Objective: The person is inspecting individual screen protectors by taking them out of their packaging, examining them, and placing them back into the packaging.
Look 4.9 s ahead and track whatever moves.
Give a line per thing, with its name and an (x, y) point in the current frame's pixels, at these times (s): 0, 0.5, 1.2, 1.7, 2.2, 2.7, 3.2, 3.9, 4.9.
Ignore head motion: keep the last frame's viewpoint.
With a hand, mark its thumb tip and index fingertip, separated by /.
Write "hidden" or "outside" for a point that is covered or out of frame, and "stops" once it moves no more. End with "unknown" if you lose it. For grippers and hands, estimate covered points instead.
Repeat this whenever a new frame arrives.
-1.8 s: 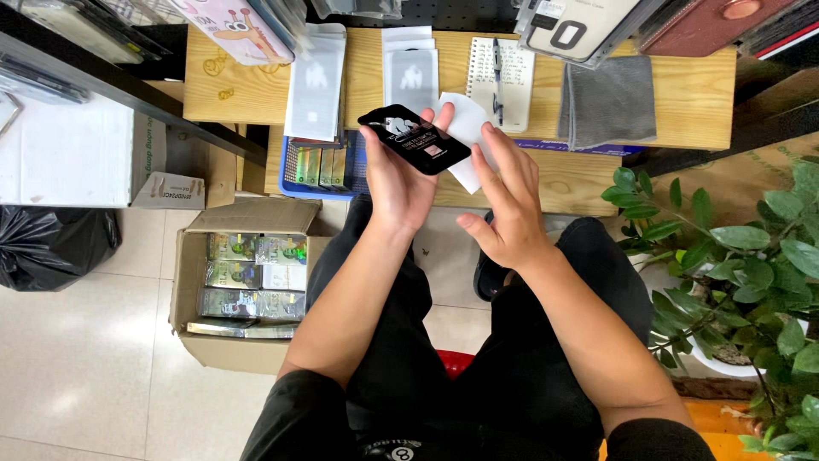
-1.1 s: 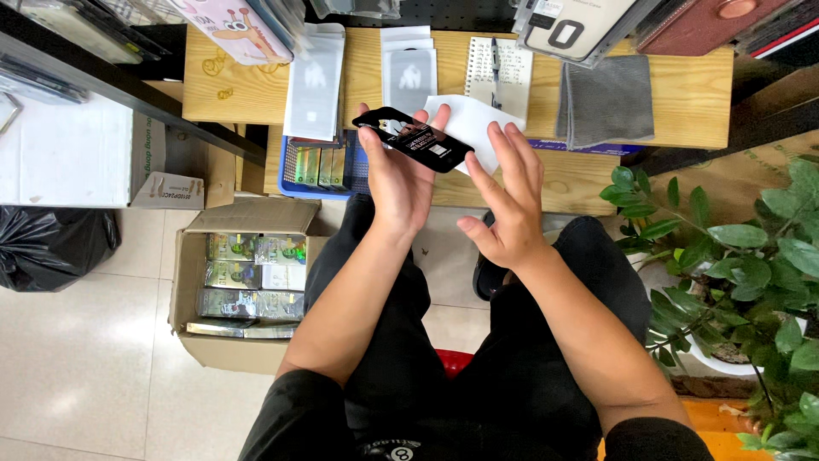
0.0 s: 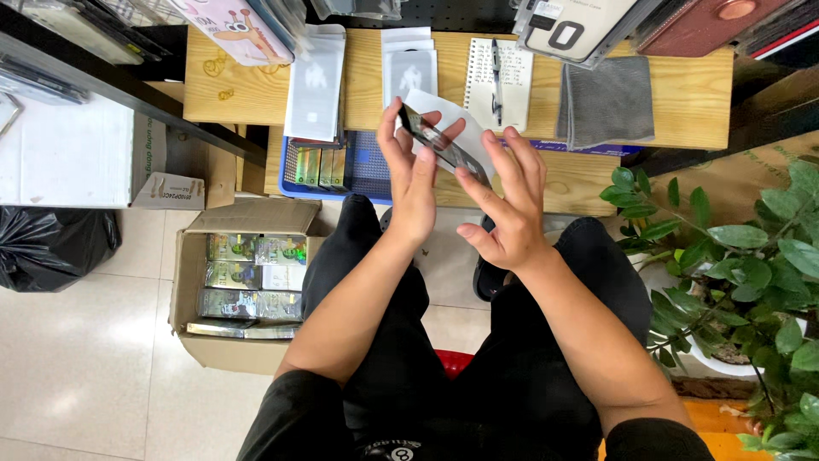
black glass screen protector: (443, 145) (480, 172) (491, 196) (493, 193) (493, 208) (480, 179) (433, 148) (446, 150) (494, 170)
white translucent sleeve: (450, 131) (444, 127) (483, 135) (481, 144) (505, 180) (516, 207) (476, 151) (483, 154) (451, 134)
left hand: (415, 146)/(385, 105) (490, 187)/(464, 111) (499, 228)/(482, 123) (494, 217)/(479, 120) (493, 240)/(495, 134) (462, 164)/(496, 134) (400, 129)/(437, 113) (415, 136)/(444, 122) (458, 156)/(476, 128)
right hand: (459, 235)/(455, 170) (485, 230)/(480, 157) (548, 220)/(503, 160) (546, 232)/(501, 163) (581, 190)/(514, 143) (555, 194)/(530, 119) (493, 212)/(468, 158) (500, 181)/(493, 166) (531, 157)/(468, 167)

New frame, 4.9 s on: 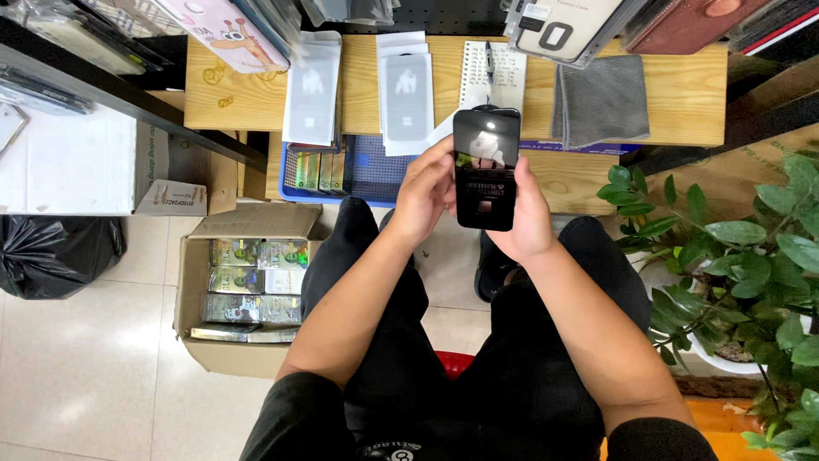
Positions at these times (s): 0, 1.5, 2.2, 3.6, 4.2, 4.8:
black glass screen protector: (486, 169) (499, 160) (512, 162) (596, 121) (562, 137) (534, 153)
white translucent sleeve: (444, 134) (441, 140) (432, 142) (462, 175) (486, 234) (488, 224)
left hand: (451, 156)/(468, 128) (458, 150)/(454, 151) (432, 157)/(417, 110) (466, 169)/(458, 163) (500, 226)/(496, 217) (500, 205)/(505, 203)
right hand: (523, 155)/(461, 166) (545, 144)/(463, 172) (554, 157)/(475, 153) (642, 131)/(575, 107) (611, 134)/(544, 104) (594, 139)/(581, 81)

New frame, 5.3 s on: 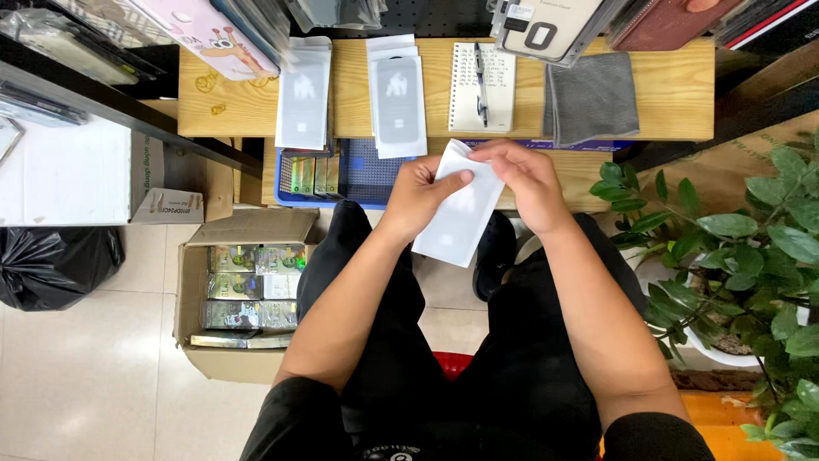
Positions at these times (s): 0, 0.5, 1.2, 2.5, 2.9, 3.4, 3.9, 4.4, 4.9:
black glass screen protector: (461, 205) (468, 165) hidden (307, 97) stops
white translucent sleeve: (461, 205) (468, 165) (308, 82) (308, 94) stops
black glass screen protector: (398, 101) (398, 101) (398, 101) (398, 101) (400, 83) (489, 153) (482, 179) (516, 187) (581, 156)
white translucent sleeve: (399, 104) (399, 104) (399, 104) (399, 104) (406, 83) (495, 159) (481, 181) (506, 212) (510, 272)
left hand: (473, 177)/(471, 177) (472, 199)/(455, 150) (333, 102)/(302, 85) (400, 149)/(410, 113) (379, 138)/(382, 108) (454, 185)/(444, 165) (471, 196)/(472, 186) (487, 226)/(490, 217) (489, 283)/(507, 254)
right hand: (496, 160)/(474, 157) (483, 152)/(495, 120) (454, 180)/(449, 164) (456, 182)/(451, 166) (453, 187)/(449, 170) (486, 131)/(502, 89) (522, 134)/(512, 124) (547, 133)/(536, 125) (646, 103)/(583, 67)

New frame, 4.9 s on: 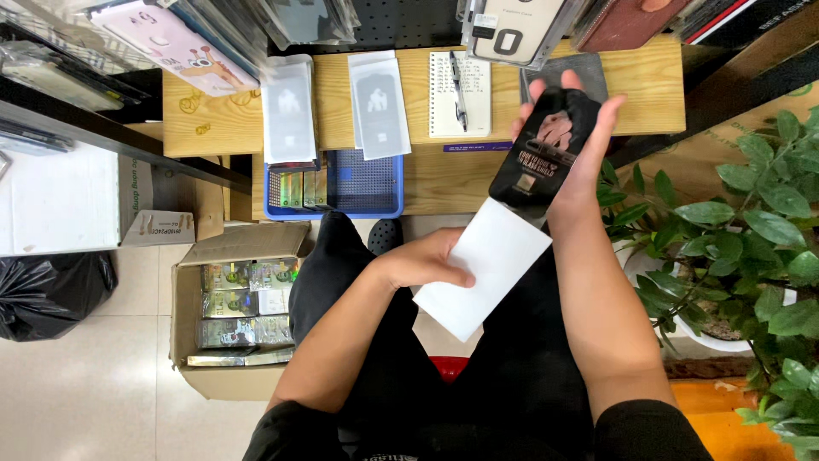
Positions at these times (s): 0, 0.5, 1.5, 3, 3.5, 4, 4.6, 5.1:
black glass screen protector: (545, 154) (487, 177) (458, 216) (387, 180) (405, 182) (367, 171) (401, 187) (431, 197)
white translucent sleeve: (482, 269) (457, 250) (448, 266) (381, 226) (381, 207) (347, 199) (376, 208) (412, 216)
left hand: (474, 283)/(491, 254) (440, 204)/(466, 204) (440, 195)/(487, 202) (373, 166)/(415, 159) (386, 166)/(424, 170) (352, 162)/(400, 142) (371, 160)/(426, 156) (408, 172)/(443, 170)
right hand: (610, 101)/(550, 69) (549, 118)/(501, 102) (510, 143)/(461, 145) (427, 258)/(398, 207) (412, 243)/(391, 192) (403, 274)/(376, 231) (412, 255)/(384, 210) (425, 225)/(414, 164)

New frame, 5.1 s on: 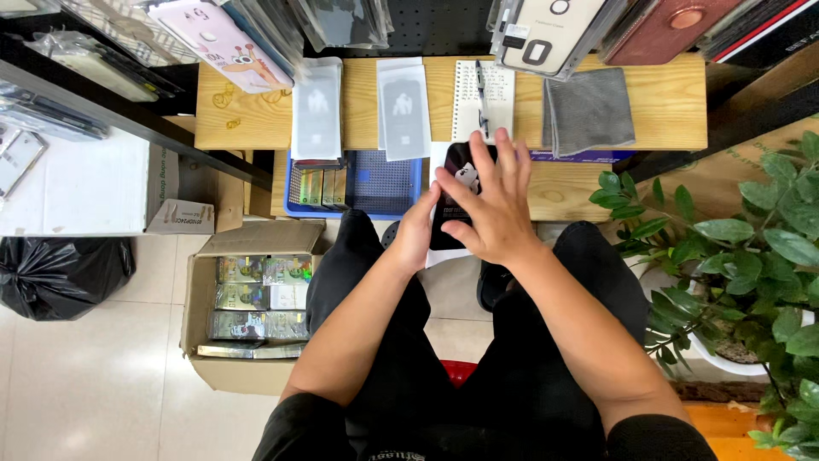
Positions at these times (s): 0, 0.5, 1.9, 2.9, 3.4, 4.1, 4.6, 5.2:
black glass screen protector: (458, 195) (455, 196) (425, 182) (444, 195) (427, 181) (387, 161) (395, 166) (456, 198)
white translucent sleeve: (440, 211) (441, 221) (413, 200) (436, 219) (435, 200) (400, 187) (396, 186) (451, 180)
left hand: (432, 173)/(465, 174) (434, 175)/(471, 178) (412, 153)/(442, 155) (408, 161)/(469, 173) (399, 156)/(448, 160) (354, 142)/(404, 126) (355, 150)/(401, 128) (442, 200)/(463, 174)
right hand: (448, 225)/(440, 164) (470, 197)/(479, 132) (423, 266)/(405, 221) (480, 196)/(475, 139) (467, 212)/(449, 159) (447, 255)/(422, 208) (414, 260)/(397, 223) (470, 237)/(464, 174)

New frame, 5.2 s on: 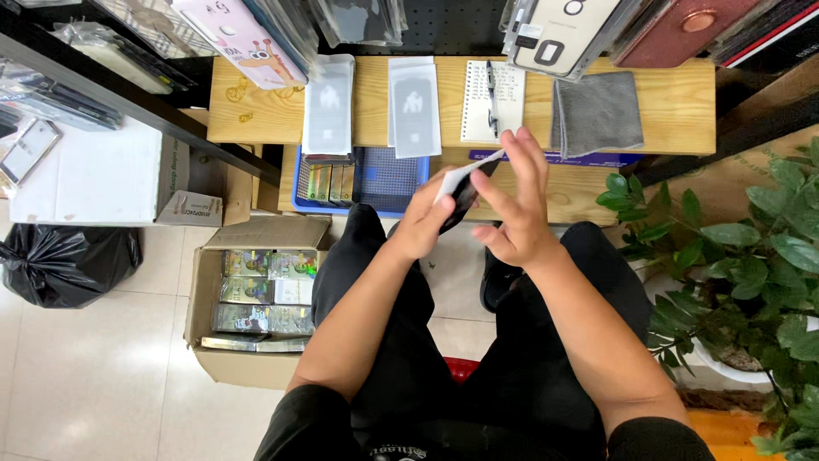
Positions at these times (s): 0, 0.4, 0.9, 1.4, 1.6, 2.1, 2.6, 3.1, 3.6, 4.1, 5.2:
black glass screen protector: (465, 195) (465, 197) (462, 199) (443, 183) (426, 171) (436, 168) (477, 167) (523, 166) (519, 167) (510, 158) (474, 198)
white translucent sleeve: (461, 177) (459, 181) (447, 175) (428, 179) (412, 173) (399, 147) (444, 178) (433, 176) (437, 179) (439, 178) (440, 164)
left hand: (451, 196)/(473, 172) (454, 203)/(480, 172) (442, 185)/(481, 177) (418, 150)/(457, 156) (399, 138)/(438, 140) (400, 143)/(420, 135) (435, 158)/(447, 154) (417, 151)/(432, 152) (422, 154)/(439, 159) (429, 152)/(446, 159) (464, 170)/(455, 170)
right hand: (479, 232)/(475, 169) (499, 215)/(482, 159) (523, 197)/(493, 150) (500, 185)/(478, 148) (475, 192)/(455, 161) (447, 203)/(464, 163) (476, 179)/(515, 127) (562, 176)/(515, 139) (559, 184)/(509, 145) (548, 174)/(501, 135) (505, 141)/(469, 151)

